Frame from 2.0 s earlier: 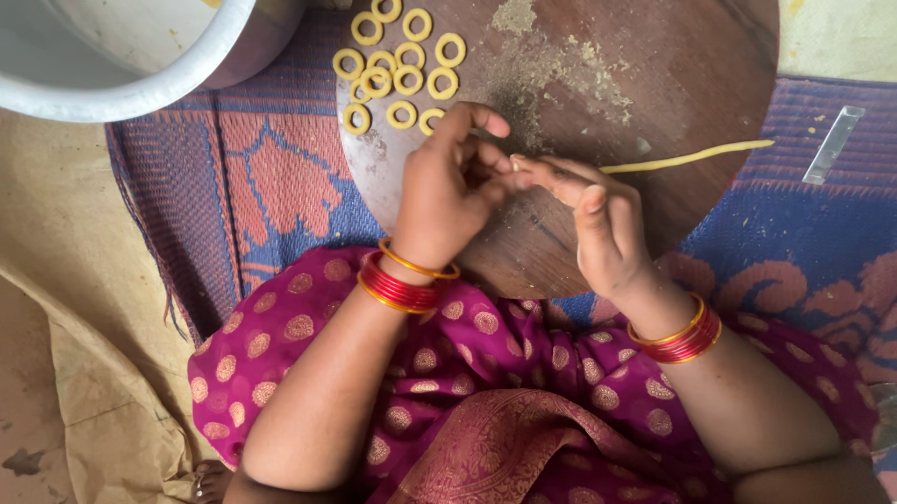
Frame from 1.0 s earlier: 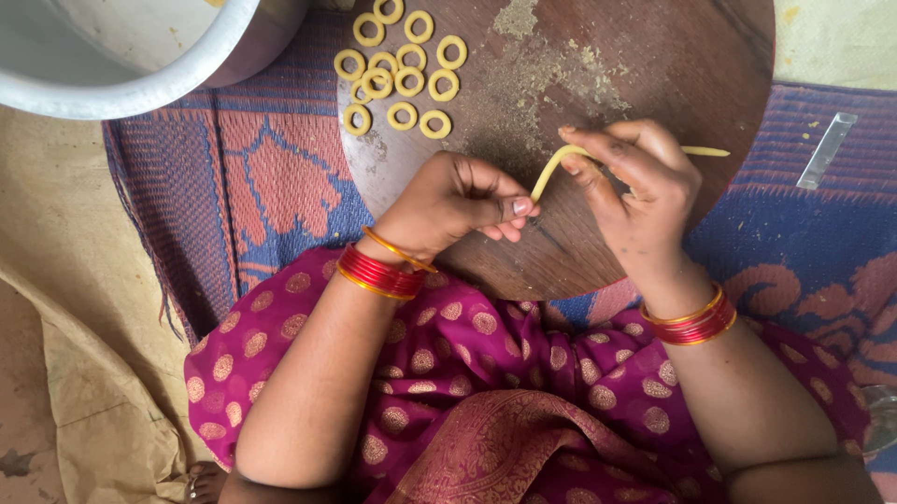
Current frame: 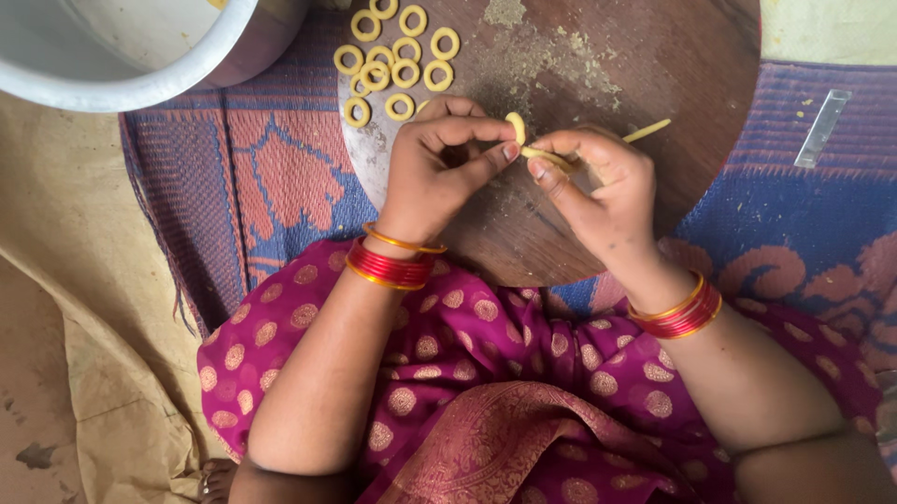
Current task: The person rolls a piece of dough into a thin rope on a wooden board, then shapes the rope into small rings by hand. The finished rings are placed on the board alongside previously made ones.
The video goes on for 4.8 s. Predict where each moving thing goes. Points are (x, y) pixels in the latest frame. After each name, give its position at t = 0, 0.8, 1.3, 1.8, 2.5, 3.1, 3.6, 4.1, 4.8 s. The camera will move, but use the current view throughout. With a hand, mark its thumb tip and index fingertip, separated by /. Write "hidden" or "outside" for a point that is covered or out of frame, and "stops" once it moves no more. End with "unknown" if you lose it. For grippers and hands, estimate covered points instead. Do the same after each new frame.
yellow dough rope: (563, 162) (582, 186) (598, 191) (578, 197) (559, 186) (565, 197) (578, 196) (604, 209) (559, 190)
round wooden board: (551, 81) (551, 81) (551, 81) (551, 81) (551, 81) (530, 63) (530, 73) (517, 103) (520, 113)
yellow dough ring: (516, 129) (517, 214) (496, 379) (315, 148) (358, 121) (381, 185) stops
left hand: (511, 154)/(509, 137) (519, 200)/(515, 179) (485, 234)/(512, 220) (350, 105)/(369, 123) (371, 109)/(377, 107) (353, 128)/(335, 122) (384, 156)/(354, 135) (390, 180)/(355, 158) (463, 165)/(464, 151)
right hand: (534, 162)/(537, 147) (583, 156)/(569, 152) (619, 153)/(611, 151) (589, 161)/(582, 154) (557, 147)/(546, 146) (564, 150)/(553, 149) (590, 144)/(578, 141) (624, 155)/(606, 154) (552, 177)/(539, 158)

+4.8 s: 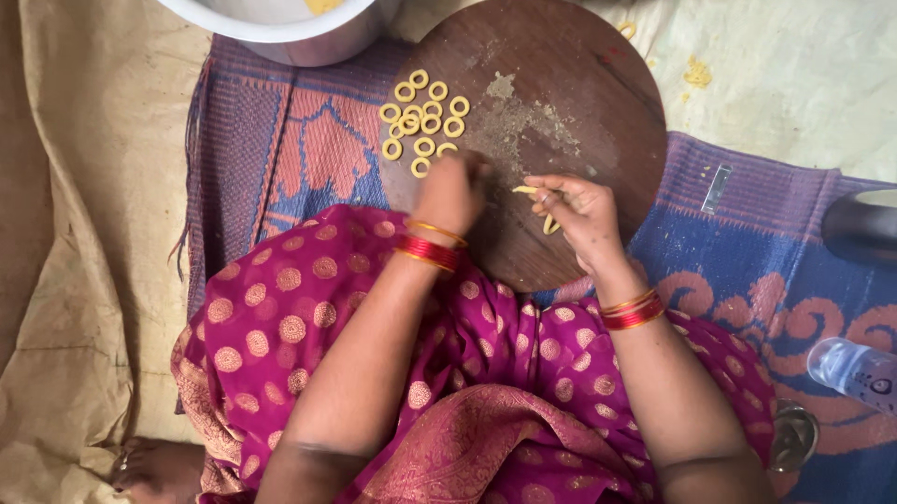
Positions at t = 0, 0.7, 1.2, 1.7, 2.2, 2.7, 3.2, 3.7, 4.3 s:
yellow dough rope: (544, 207) (542, 197) (545, 196) (542, 210) (541, 195) (554, 189) (561, 175) (543, 169) (536, 181)
left hand: (475, 179)/(477, 171) (521, 171)/(508, 199) (521, 179)/(510, 201) (521, 188)/(522, 187) (522, 206)/(524, 204) (513, 190)/(513, 195) (506, 200)/(517, 198) (512, 195)/(524, 183) (518, 167)/(526, 153)
right hand: (540, 196)/(533, 182) (534, 200)/(533, 184) (539, 196)/(538, 180) (534, 196)/(532, 179) (539, 198)/(540, 167) (550, 195)/(546, 180) (560, 184)/(554, 159) (551, 178)/(547, 160) (533, 193)/(537, 179)

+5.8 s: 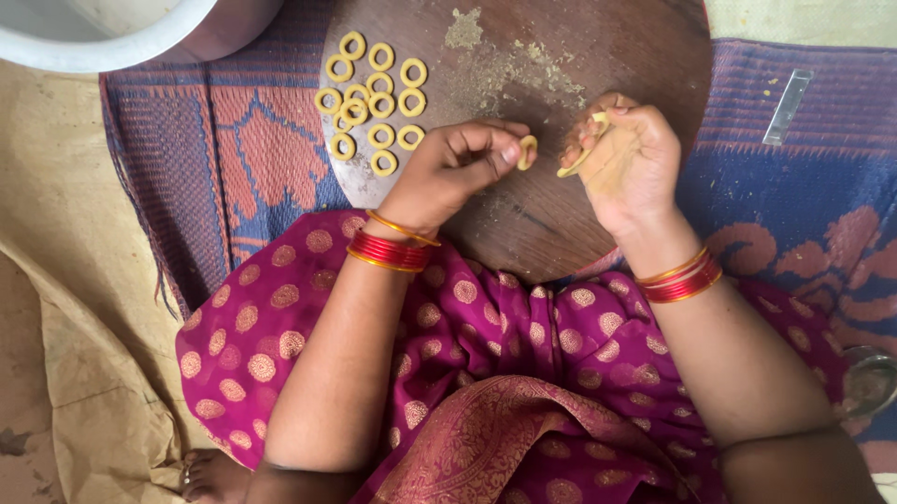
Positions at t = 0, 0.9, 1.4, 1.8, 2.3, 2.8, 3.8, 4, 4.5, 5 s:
yellow dough rope: (586, 150) (581, 156) (579, 154) (570, 145) (545, 167) (540, 147) (549, 158) (547, 162) (544, 158) (556, 144)
yellow dough ring: (527, 153) (540, 189) (435, 127) (428, 130) stops
left hand: (516, 153)/(527, 161) (535, 209)/(541, 195) (425, 127)/(427, 127) (413, 122)/(423, 113) (506, 163)/(500, 131) (481, 148)/(483, 139) (506, 186)/(517, 176) (507, 184)/(515, 179) (512, 200)/(503, 190) (513, 185)/(517, 181)
right hand: (624, 106)/(610, 121) (618, 116)/(605, 128) (609, 117)/(602, 126) (605, 113)/(572, 117) (589, 133)/(522, 144) (537, 158)/(534, 140) (549, 172)/(537, 146) (543, 176)/(536, 153) (547, 167)/(543, 145) (568, 143)/(558, 120)

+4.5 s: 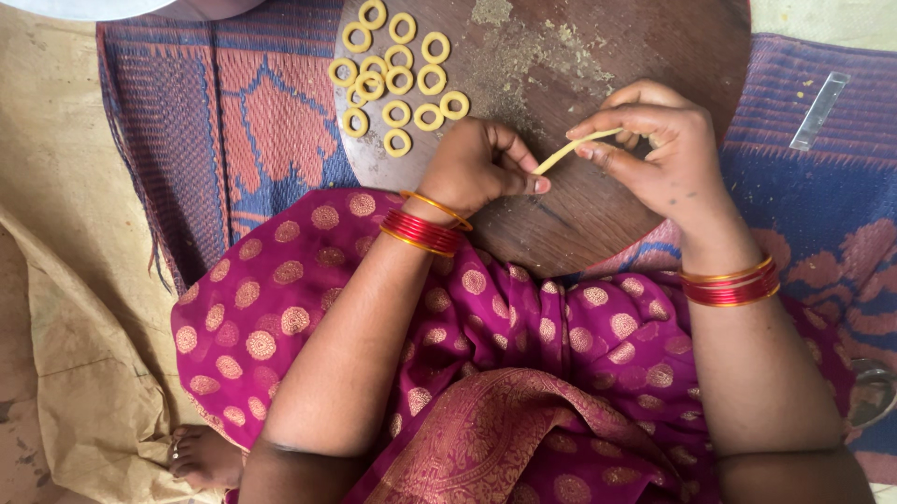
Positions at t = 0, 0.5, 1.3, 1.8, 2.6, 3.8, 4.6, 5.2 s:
yellow dough rope: (575, 143) (590, 128) (604, 138) (587, 153) (662, 129) (645, 132) stops
yellow dough ring: hidden hidden hidden (551, 118) (557, 141) (561, 136) (563, 160) (495, 73)
left hand: (536, 186)/(526, 175) (538, 169)/(543, 166) (540, 141)/(556, 131) (543, 142)/(545, 119) (548, 132)/(560, 155) (553, 152)/(560, 143) (566, 182)/(555, 167) (473, 84)/(476, 71)
right hand: (579, 153)/(578, 129) (603, 128)/(596, 103) (585, 126)/(583, 122) (564, 157)/(563, 138) (677, 91)/(671, 89) (653, 99)/(642, 99) stops

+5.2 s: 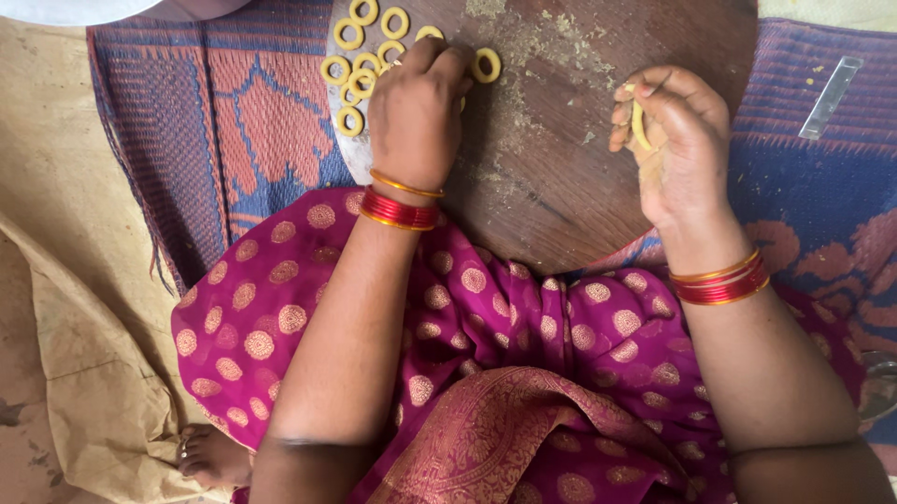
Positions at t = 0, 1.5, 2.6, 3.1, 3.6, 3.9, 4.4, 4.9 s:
yellow dough rope: (638, 122) (581, 114) hidden hidden hidden hidden hidden hidden
yellow dough ring: hidden hidden (554, 109) (554, 117) (552, 132) (554, 126) (552, 123) (555, 133)
left hand: (464, 77)/(466, 64) (547, 156)/(559, 153) (545, 132)/(550, 106) (544, 141)/(544, 122) (543, 121)/(555, 136) (535, 116)/(550, 118) (539, 127)/(552, 122) (535, 134)/(554, 129)
right hand: (648, 88)/(636, 89) (582, 114)/(592, 94) (568, 129)/(606, 104) (582, 117)/(616, 94) (642, 76)/(653, 51) (642, 86)/(633, 73) (634, 73)/(631, 62) (570, 132)/(565, 103)

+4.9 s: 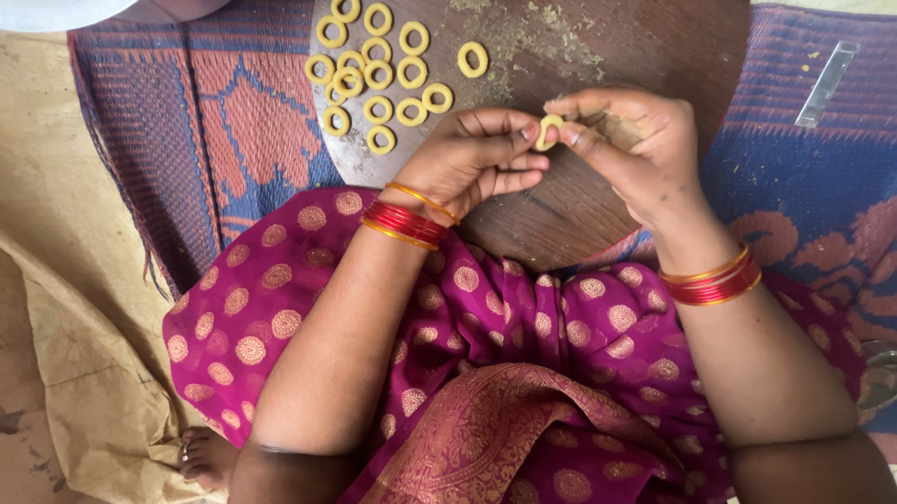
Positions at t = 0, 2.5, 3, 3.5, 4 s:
yellow dough ring: (472, 59) hidden hidden (416, 32) outside
left hand: (529, 134)/(548, 129) outside/(398, 0) outside (396, 10)/(394, 6) (414, 33)/(404, 31)
right hand: (564, 131)/(558, 103) (618, 75)/(607, 66) (620, 74)/(608, 68) stops

